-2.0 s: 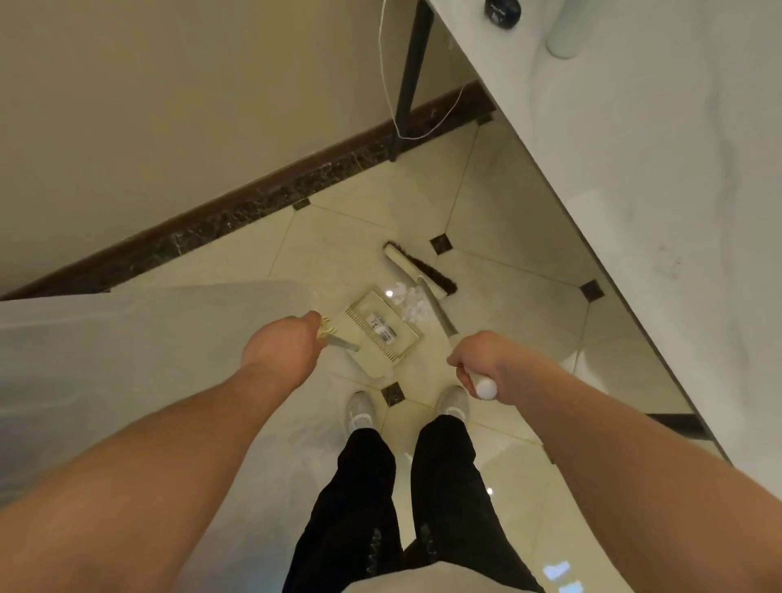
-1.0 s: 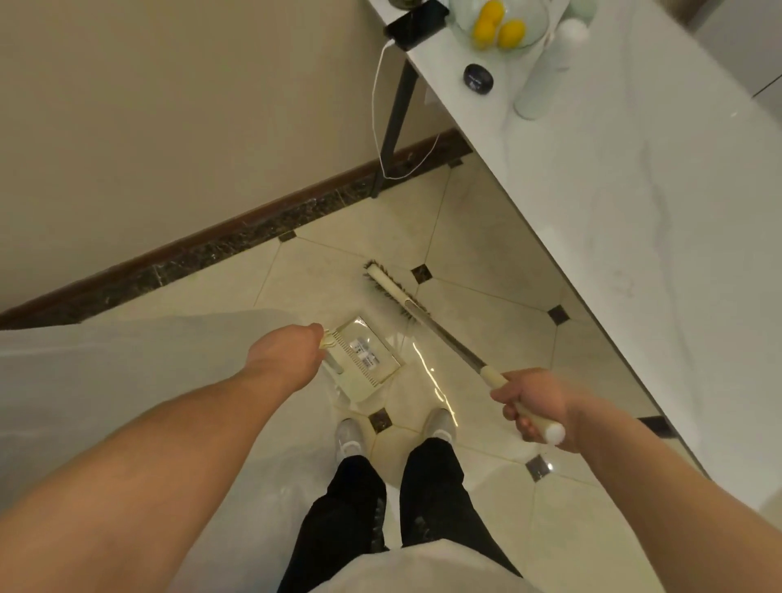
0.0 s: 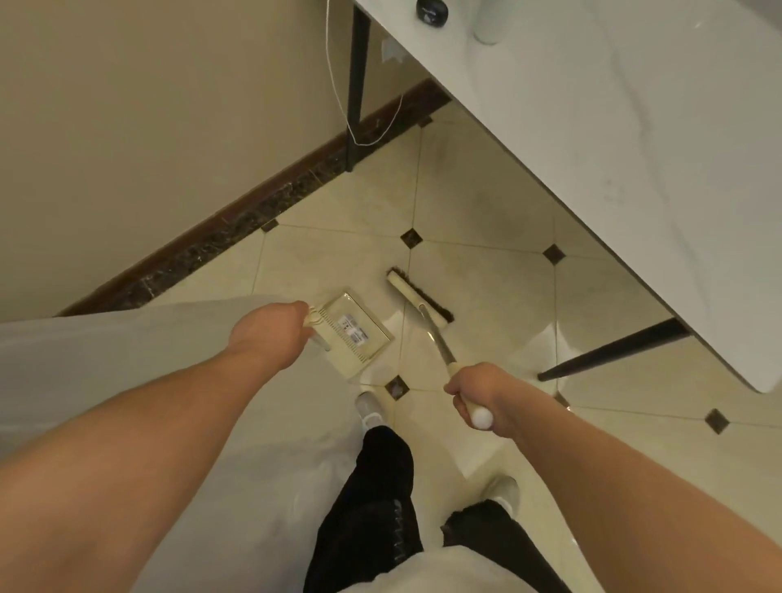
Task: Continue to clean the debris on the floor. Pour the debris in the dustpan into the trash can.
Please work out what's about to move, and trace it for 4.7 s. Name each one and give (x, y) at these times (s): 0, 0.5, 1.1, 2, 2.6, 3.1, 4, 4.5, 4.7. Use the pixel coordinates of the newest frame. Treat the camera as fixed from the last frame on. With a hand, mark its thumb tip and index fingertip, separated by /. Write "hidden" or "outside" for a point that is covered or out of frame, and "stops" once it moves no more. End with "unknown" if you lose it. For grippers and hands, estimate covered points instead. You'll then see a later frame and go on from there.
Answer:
cream long-handled broom: (435, 335) (604, 445) outside outside outside outside outside outside outside
cream long-handled dustpan: (346, 334) (500, 409) outside outside outside outside outside outside outside
white paper scraps: (411, 264) (411, 264) (411, 264) (411, 264) (411, 264) (411, 264) (411, 264) outside outside
left hand: (312, 322)/(298, 321) (484, 382)/(466, 372) outside outside outside outside outside outside outside
right hand: (452, 391)/(454, 390) (642, 529)/(633, 511) outside outside outside outside outside outside outside

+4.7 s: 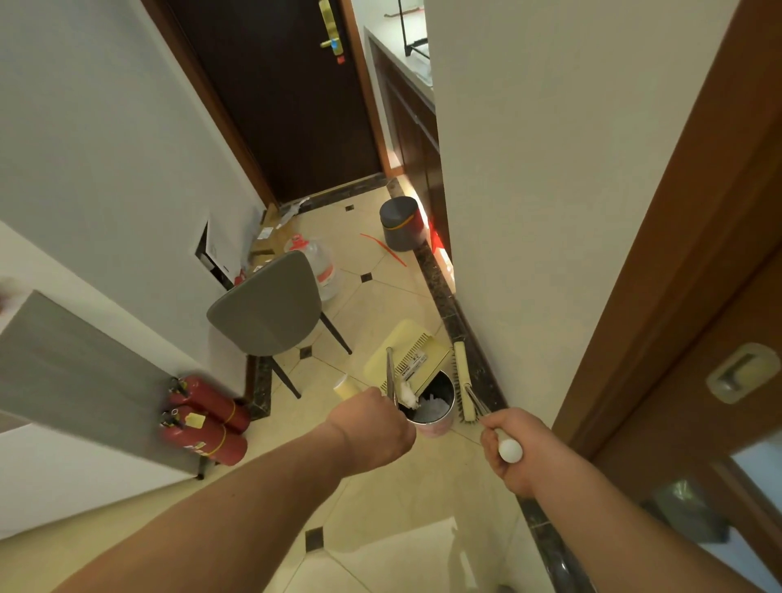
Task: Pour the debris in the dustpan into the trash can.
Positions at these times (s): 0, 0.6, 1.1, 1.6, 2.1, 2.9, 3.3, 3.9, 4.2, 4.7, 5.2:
cream long-handled broom: (477, 402) (478, 420) (451, 429) (401, 369) (417, 365) (429, 369) (420, 411) (402, 443) (427, 419) (414, 388) (397, 372)
cream long-handled dustpan: (404, 361) (385, 363) (321, 399) (337, 427) (360, 390) (367, 411) (361, 429) (354, 448) (345, 455) (313, 423) (311, 311)
white paper scraps: (426, 408) (380, 379) stops
left hand: (386, 435)/(381, 427) (362, 437)/(372, 413) (313, 441)/(329, 420) (317, 441)/(324, 428) (346, 403)/(344, 399) (351, 399)/(347, 394) (345, 416)/(342, 410) (329, 428)/(325, 426) (320, 428)/(321, 418) (274, 380)/(266, 373) (280, 392)/(296, 372)
right hand: (480, 424)/(480, 418) (480, 440)/(479, 434) (454, 441)/(459, 429) (419, 384)/(424, 385) (434, 397)/(437, 400) (451, 399)/(454, 406) (439, 446)/(442, 446) (448, 462)/(452, 462) (446, 449)/(449, 452) (421, 391)/(425, 391) (404, 394)/(406, 390)

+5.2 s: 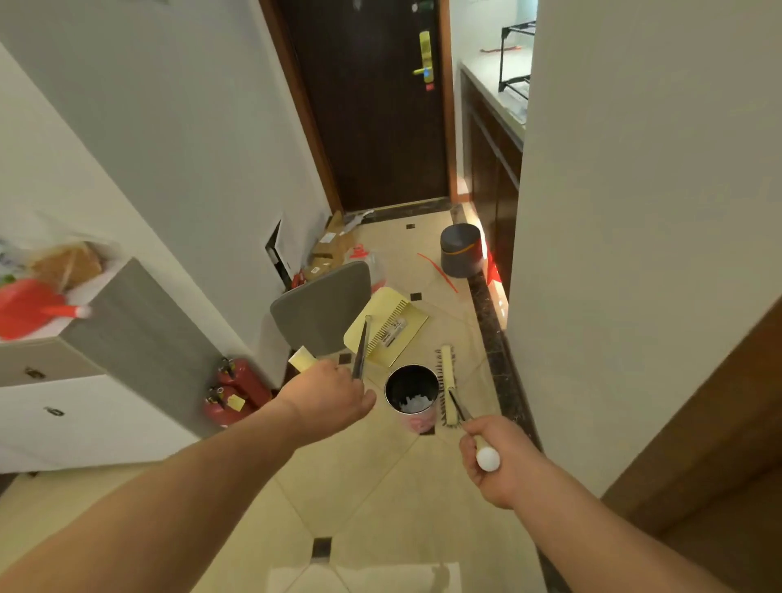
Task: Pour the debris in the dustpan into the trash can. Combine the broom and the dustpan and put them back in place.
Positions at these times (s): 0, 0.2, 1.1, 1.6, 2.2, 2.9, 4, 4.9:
cream long-handled broom: (457, 406) (459, 410) (472, 430) (449, 506) outside outside outside outside
cream long-handled dustpan: (384, 328) (398, 331) (388, 347) (320, 556) outside outside outside outside
left hand: (341, 400)/(360, 384) (352, 401)/(370, 386) (359, 411)/(379, 388) (300, 509)/(296, 496) outside outside outside outside
right hand: (462, 430)/(462, 426) (464, 432)/(466, 430) (477, 451)/(478, 449) (444, 511)/(448, 502) outside outside outside outside

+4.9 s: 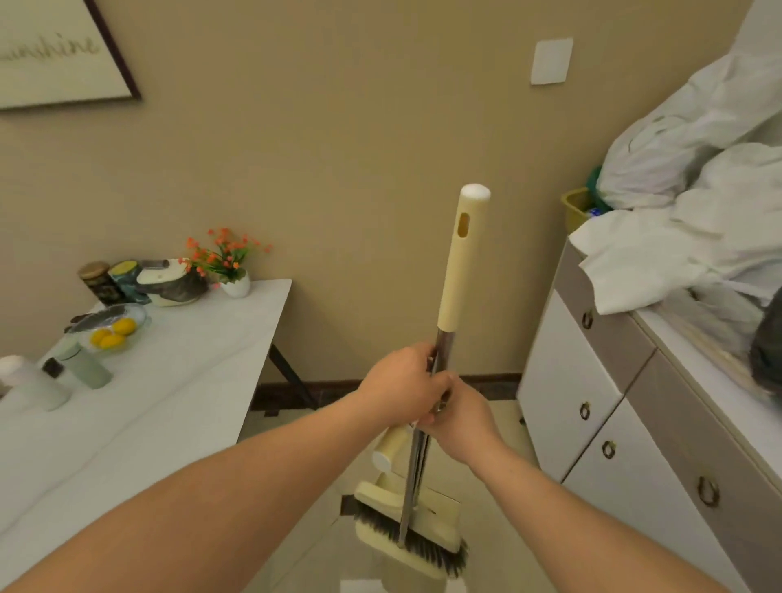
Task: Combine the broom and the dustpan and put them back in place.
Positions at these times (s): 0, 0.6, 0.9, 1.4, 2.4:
cream long-handled broom: (434, 379) (450, 285) (452, 288) (444, 304) (446, 304)
cream long-handled dustpan: (409, 528) (457, 385) (433, 345) (425, 326) (434, 317)
left hand: (454, 371)/(445, 364) (453, 287)/(459, 282) (454, 290)/(462, 287) (394, 309)/(396, 310) (413, 301)/(415, 303)
right hand: (413, 414)/(426, 384) (458, 321)/(451, 306) (451, 304)/(445, 291) (434, 302)/(440, 303) (443, 306)/(450, 304)

